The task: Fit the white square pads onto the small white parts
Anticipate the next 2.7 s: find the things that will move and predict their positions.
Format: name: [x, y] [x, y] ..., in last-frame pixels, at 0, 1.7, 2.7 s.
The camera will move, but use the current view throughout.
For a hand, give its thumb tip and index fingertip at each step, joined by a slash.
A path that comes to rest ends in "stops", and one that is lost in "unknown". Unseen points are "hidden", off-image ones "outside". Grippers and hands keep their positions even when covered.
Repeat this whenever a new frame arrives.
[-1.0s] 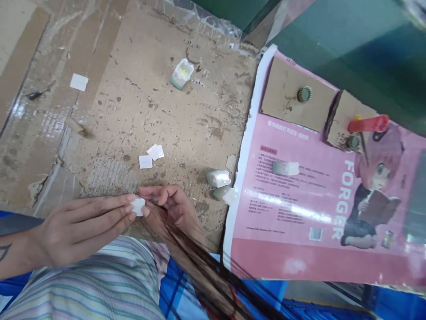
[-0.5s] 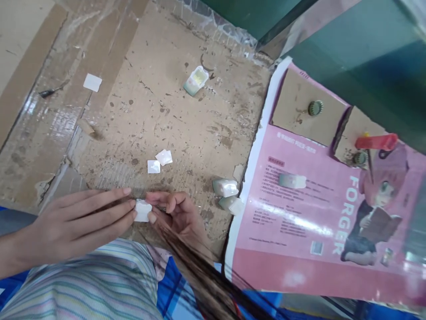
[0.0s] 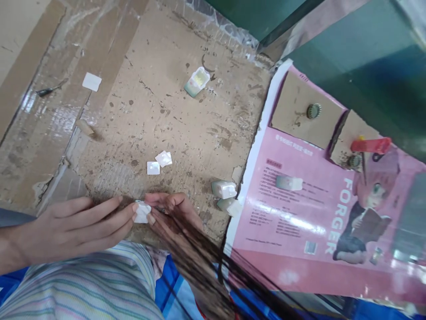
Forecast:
left hand: [95, 223]/[128, 229] [108, 225]/[136, 228] [122, 226]/[136, 219]
right hand: [143, 215]/[162, 214] [145, 206]/[154, 206] [138, 209]/[150, 213]

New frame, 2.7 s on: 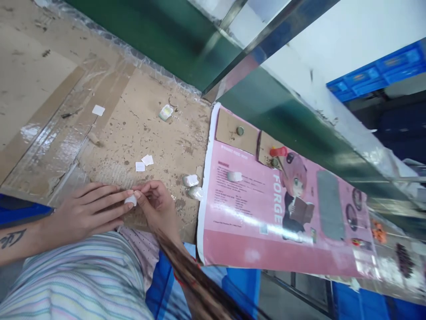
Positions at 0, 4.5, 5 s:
small white part with pad: [131, 200] [228, 220] [228, 220]
white square pad: [140, 166] [138, 167] [146, 212]
left hand: [119, 214]/[131, 205] [101, 196]/[130, 198] [119, 218]/[131, 198]
right hand: [133, 191]/[142, 195] [139, 171]/[135, 161] [145, 219]/[141, 210]

